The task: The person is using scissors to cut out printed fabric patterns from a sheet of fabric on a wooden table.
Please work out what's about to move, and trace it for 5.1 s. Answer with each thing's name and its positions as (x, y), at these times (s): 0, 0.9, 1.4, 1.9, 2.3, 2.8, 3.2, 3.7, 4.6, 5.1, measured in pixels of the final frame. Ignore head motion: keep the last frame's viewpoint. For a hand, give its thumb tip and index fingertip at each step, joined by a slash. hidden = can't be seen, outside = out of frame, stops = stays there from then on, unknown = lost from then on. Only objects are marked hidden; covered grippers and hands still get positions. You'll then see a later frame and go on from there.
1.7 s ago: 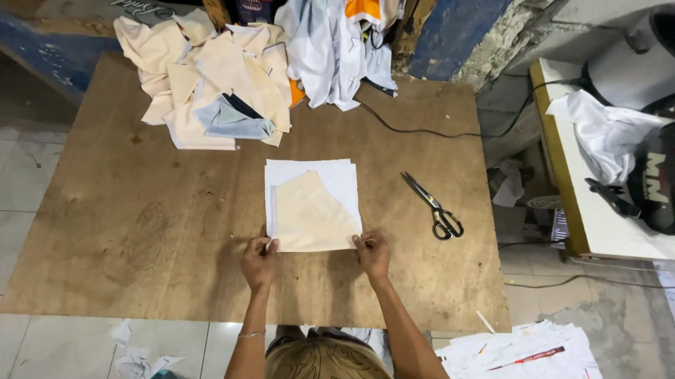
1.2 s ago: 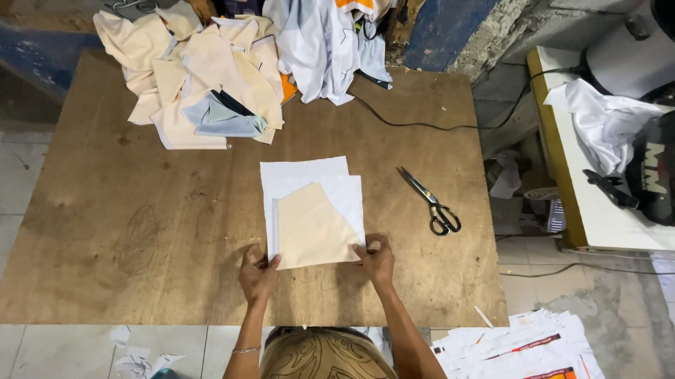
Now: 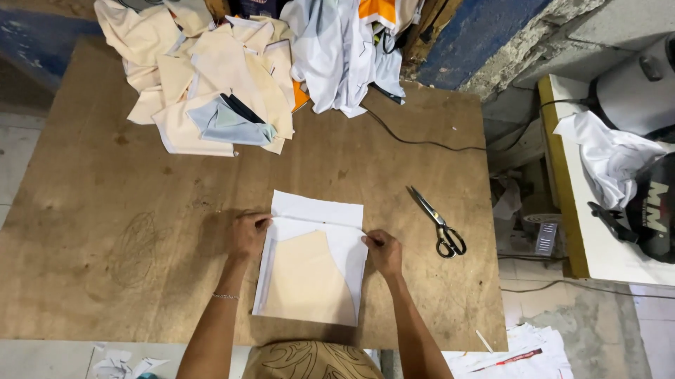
black-handled scissors: (440, 223) (440, 223) (440, 223) (440, 223) (438, 221) (427, 248) (376, 377) (350, 362) (361, 335) (361, 352)
left hand: (271, 218)/(272, 214) (259, 252)/(250, 254) (263, 304)/(258, 302) (260, 308)/(251, 301) (285, 353)/(278, 329) (322, 296)/(313, 271) (333, 298)/(324, 270) (335, 309)/(331, 270) stops
right hand: (361, 238)/(367, 235) (365, 245)/(371, 254) (346, 314)/(354, 320) (349, 311)/(358, 307) (444, 236)/(447, 225) (425, 275)/(432, 260) outside outside (349, 366)/(366, 353) (349, 378)/(365, 371)

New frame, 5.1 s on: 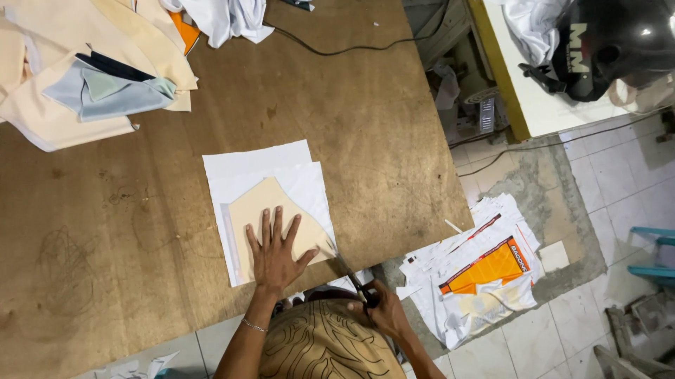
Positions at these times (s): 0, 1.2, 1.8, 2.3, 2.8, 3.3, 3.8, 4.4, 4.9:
black-handled scissors: (352, 278) (339, 235) (308, 217) (300, 208) (299, 153) (290, 150) (273, 169) (258, 201) (295, 263)
cream fabric pattern piece: (273, 230) (277, 228) (271, 226) (270, 223) (270, 226) (268, 227) (267, 232) (274, 237) (266, 247)
white fabric sheet: (276, 165) (279, 167) (278, 167) (277, 161) (269, 160) (259, 161) (252, 168) (262, 167) (273, 170)
left hand: (317, 251)/(297, 214) (321, 252)/(286, 211) (320, 251)/(279, 211) (321, 253)/(285, 209) (321, 250)/(299, 211) (323, 248)/(299, 210) (324, 248)/(301, 211) (322, 251)/(302, 216) (244, 265)/(245, 255)
right hand: (348, 305)/(361, 292) (349, 254)/(350, 246) (301, 243)/(315, 237) (290, 231)/(310, 227) (328, 170)/(310, 146) (318, 164)/(308, 143) (303, 183)/(289, 162) (277, 219)/(277, 200) (322, 282)/(309, 268)

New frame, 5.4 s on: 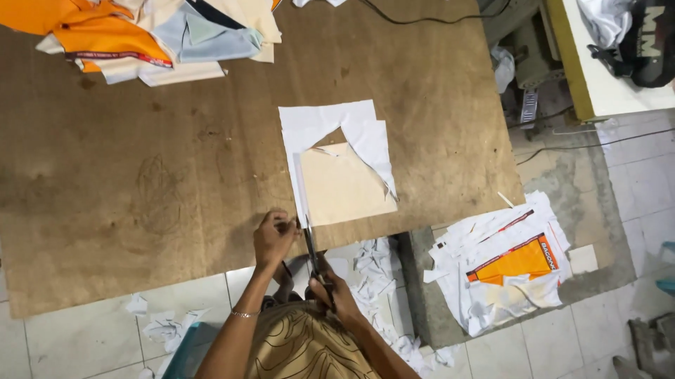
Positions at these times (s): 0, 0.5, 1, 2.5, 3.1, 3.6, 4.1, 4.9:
black-handled scissors: (314, 261) (310, 257) (305, 225) (421, 176) (426, 144) (431, 190) (414, 126) (396, 111)
cream fabric pattern piece: (343, 186) (342, 186) (344, 185) (338, 183) outside stops
white fabric sheet: (348, 120) (347, 122) (342, 121) (445, 138) hidden hidden hidden hidden
thin white fabric strip: hidden hidden hidden (284, 215) (267, 218) hidden hidden hidden
left hand: (295, 222)/(289, 217) (299, 223)/(286, 213) (300, 226)/(285, 214) (344, 216)/(340, 189) (319, 200)/(292, 176) (312, 110)/(315, 96) (329, 134)/(324, 110) (317, 119)/(301, 91)
right hand: (311, 281)/(310, 286) (303, 274)/(311, 282) (303, 233)/(305, 248) (437, 163)/(421, 174) (411, 155)/(414, 170) (427, 183)/(419, 194) (410, 156)/(416, 137) (394, 143)/(397, 124)

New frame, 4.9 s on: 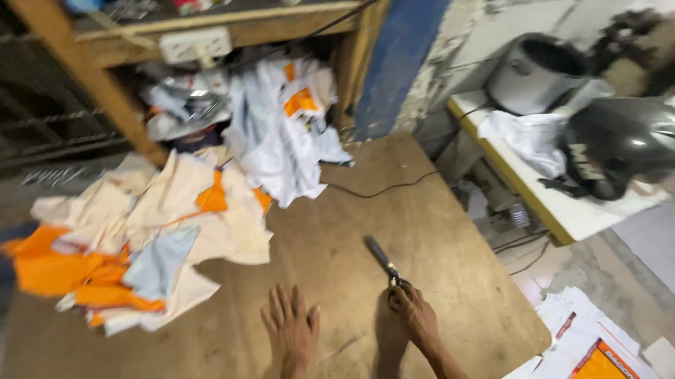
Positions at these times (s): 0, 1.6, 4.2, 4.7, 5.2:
black-handled scissors: (390, 272) (448, 261) (393, 213) stops
cream fabric pattern piece: (181, 192) (174, 172) hidden hidden (193, 188)
pile of cream and orange cut fabric pieces: (148, 237) (135, 195) hidden hidden (199, 202)
stack of white and orange printed fabric sheets: (585, 347) (585, 347) (588, 376) (614, 346) outside
left hand: (317, 306)/(298, 284) (157, 214)/(126, 198) unknown
right hand: (398, 304)/(395, 284) (427, 282)/(434, 269) outside unknown

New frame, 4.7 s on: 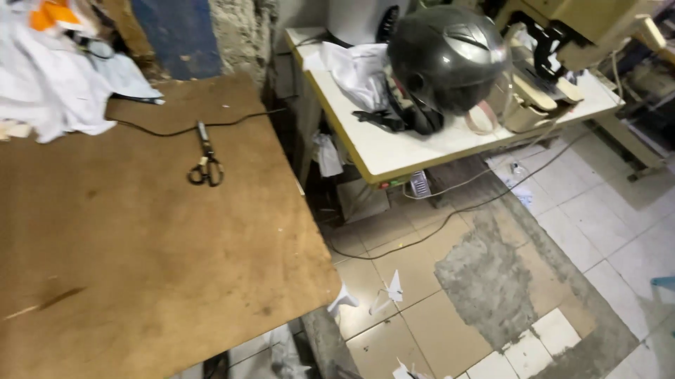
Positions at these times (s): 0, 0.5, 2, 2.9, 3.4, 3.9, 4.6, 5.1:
black-handled scissors: (206, 155) (206, 155) (307, 234) (271, 195) (279, 211) (279, 211) (288, 189) (291, 229)
stack of white and orange printed fabric sheets: (424, 297) (284, 98) (133, 95) (154, 108) (167, 116) (158, 106) (151, 106) (111, 162)
left hand: (180, 360)/(182, 342) (101, 230)/(118, 197) (143, 85)/(153, 57) (166, 260)/(142, 225) (186, 286)/(158, 258) (171, 266)/(162, 261) (82, 124)/(90, 134) (1, 201)/(21, 202)

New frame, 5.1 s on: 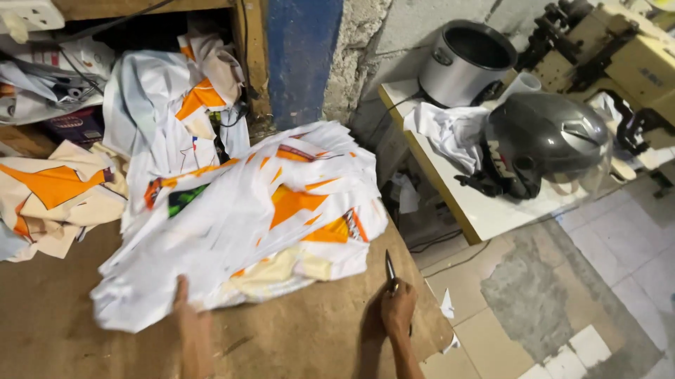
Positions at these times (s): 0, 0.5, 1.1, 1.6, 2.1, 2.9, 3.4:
stack of white and orange printed fabric sheets: (243, 226) (147, 330) (139, 358) (113, 354) (121, 333) (129, 336) (148, 345)
left hand: (181, 275)/(183, 269) outside outside (116, 336)/(122, 338) (111, 315)/(97, 277) outside outside
right hand: (392, 291)/(392, 278) (380, 282)/(384, 270) (217, 335)/(199, 313) (197, 331)/(189, 318) (222, 343)/(222, 314) (188, 369)/(192, 337) (249, 243)/(267, 227)

